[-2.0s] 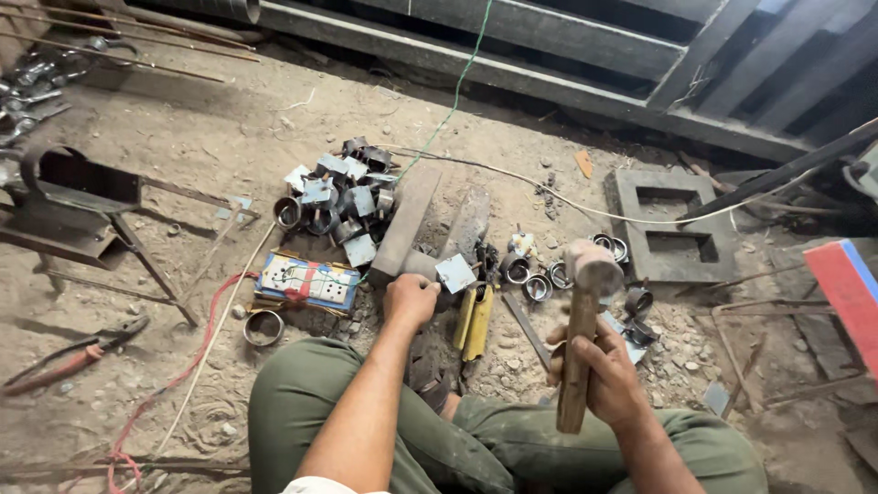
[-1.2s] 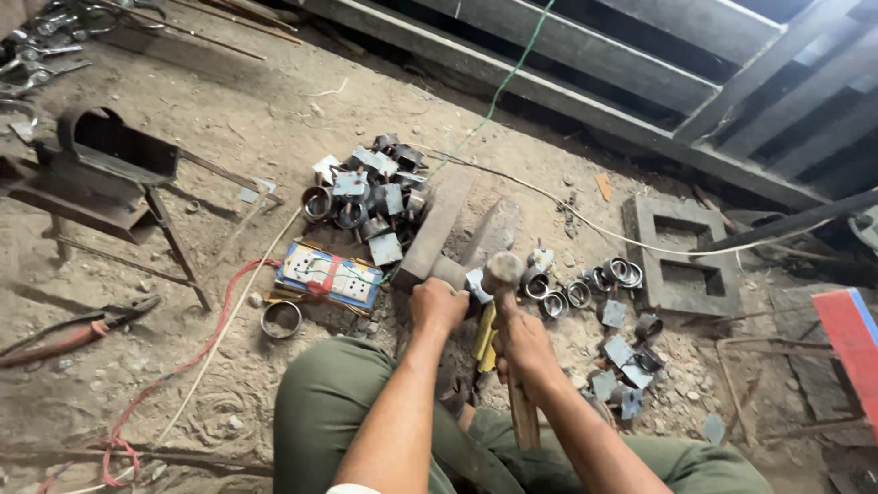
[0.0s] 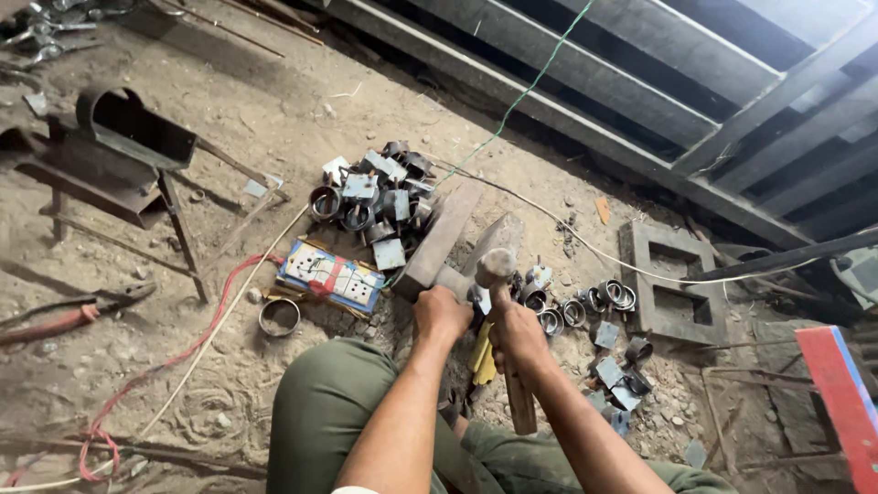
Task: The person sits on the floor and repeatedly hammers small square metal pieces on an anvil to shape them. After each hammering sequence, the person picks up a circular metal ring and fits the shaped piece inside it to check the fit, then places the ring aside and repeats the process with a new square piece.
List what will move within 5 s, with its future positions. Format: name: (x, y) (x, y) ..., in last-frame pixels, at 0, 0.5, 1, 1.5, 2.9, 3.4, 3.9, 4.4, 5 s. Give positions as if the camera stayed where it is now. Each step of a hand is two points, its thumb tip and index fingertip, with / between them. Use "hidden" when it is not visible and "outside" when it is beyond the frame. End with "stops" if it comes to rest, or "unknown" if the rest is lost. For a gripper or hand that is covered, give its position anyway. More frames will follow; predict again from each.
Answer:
wooden-handled hammer: (509, 336) (513, 335) (533, 331) (533, 328) (525, 345) (528, 349) (524, 348) (535, 360) (556, 366)
right hand: (502, 294)/(495, 323) (502, 291)/(496, 318) (519, 289)/(512, 319) (514, 289)/(507, 320) (502, 303)/(497, 335) (502, 305)/(495, 336) (499, 301)/(497, 333) (512, 313)/(505, 343) (530, 320)/(519, 345)

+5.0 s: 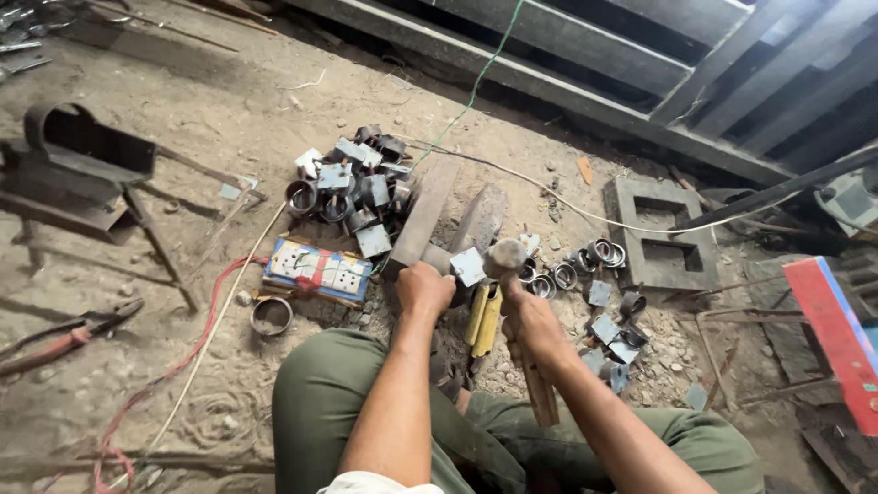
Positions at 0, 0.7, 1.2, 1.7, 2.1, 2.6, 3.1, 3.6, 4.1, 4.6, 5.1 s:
wooden-handled hammer: (525, 329) (521, 328) (527, 310) (583, 368) (579, 387) (706, 446) stops
metal ring with square plate and pin: (468, 268) (466, 269) (468, 269) (466, 265) (505, 296) (573, 355) (549, 350) (535, 345) (531, 335) (529, 340) (524, 339)
left hand: (451, 279)/(432, 282) (447, 281)/(426, 281) (447, 279)/(426, 281) (449, 277)/(432, 275) (483, 286)/(475, 297) (532, 343)/(536, 366) (512, 344)/(515, 366) (505, 335)/(504, 353) (503, 343)/(504, 341) (500, 341)/(501, 333) (495, 345)/(497, 338)
right hand: (511, 289)/(504, 314) (510, 292)/(507, 321) (509, 271)/(506, 307) (540, 340)/(544, 354) (535, 357)/(538, 362) (617, 367)/(600, 340) (588, 353)/(576, 342) (573, 349)/(564, 338) stops

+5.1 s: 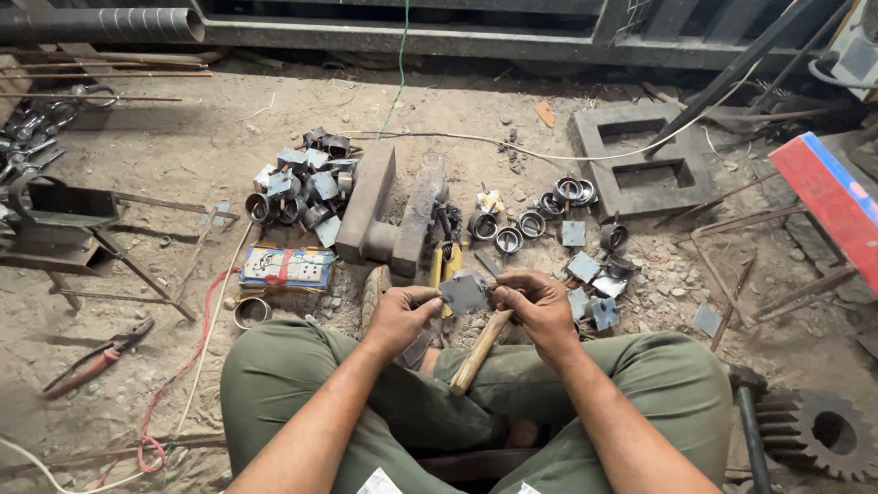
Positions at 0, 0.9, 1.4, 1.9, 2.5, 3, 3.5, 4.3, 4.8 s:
left hand: (440, 303)/(445, 297) (441, 310)/(447, 307) (439, 307)/(443, 302) (433, 297)/(432, 289) (432, 293)/(433, 283) (432, 297)/(430, 285) (430, 293)/(430, 288) (427, 287)/(428, 295) (425, 285)/(425, 309)

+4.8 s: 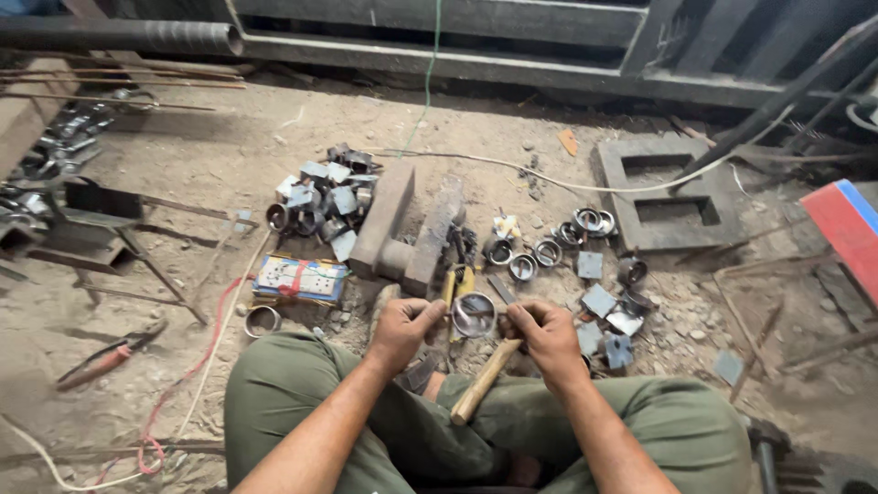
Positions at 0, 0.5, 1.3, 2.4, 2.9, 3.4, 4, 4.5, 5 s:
metal ring with square plate and pin: (473, 314) (456, 310) (353, 170) hidden hidden hidden hidden hidden hidden
metal ring with square plate and pin: (598, 301) (598, 301) (598, 301) (598, 301) (607, 298) (600, 296) (562, 275) (512, 321) (505, 317)
left hand: (443, 304)/(441, 328) (431, 298)/(432, 311) (366, 169)/(356, 159) (582, 449)/(612, 406) (521, 369)/(534, 334) (474, 316)/(471, 304) (503, 327)/(495, 288) (507, 336)/(503, 313) (477, 308)/(482, 305)
right hand: (512, 308)/(505, 315) (516, 303)/(508, 298) (526, 319)/(520, 312) (596, 273)/(597, 263) (598, 315)/(623, 284) (593, 304)/(609, 291) (583, 271)/(583, 281) (517, 317)/(530, 316) (546, 325)/(547, 308)

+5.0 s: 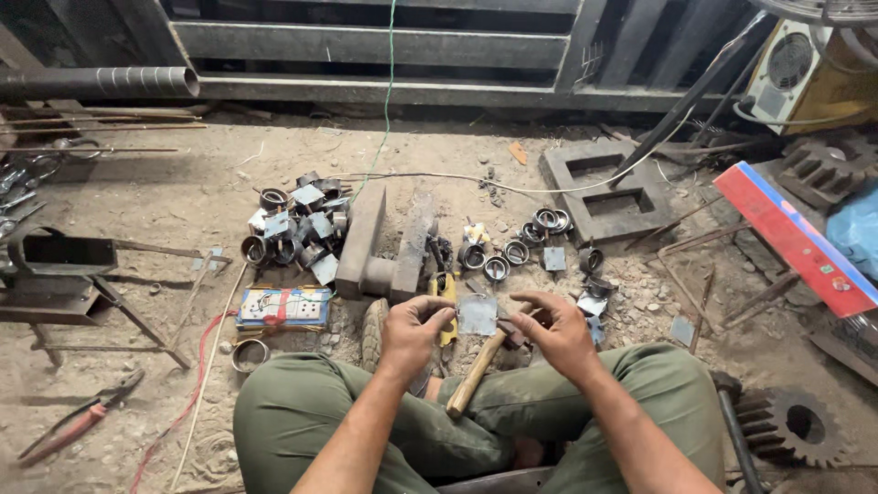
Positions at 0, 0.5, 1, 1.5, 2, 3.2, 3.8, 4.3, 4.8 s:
left hand: (451, 311)/(455, 308) (452, 312)/(456, 313) (449, 311)/(452, 328) (450, 313)/(455, 321) (454, 319)/(461, 331) (452, 318)/(455, 317) (448, 311)/(449, 306) (450, 309)/(449, 306) (451, 310)/(453, 313)
right hand: (514, 318)/(513, 304) (514, 319)/(510, 317) (511, 313)/(506, 323) (512, 310)/(511, 313) (508, 314)/(508, 312) (509, 311)/(504, 301) (510, 307)/(504, 297) (511, 303)/(504, 297) (512, 303)/(507, 305)

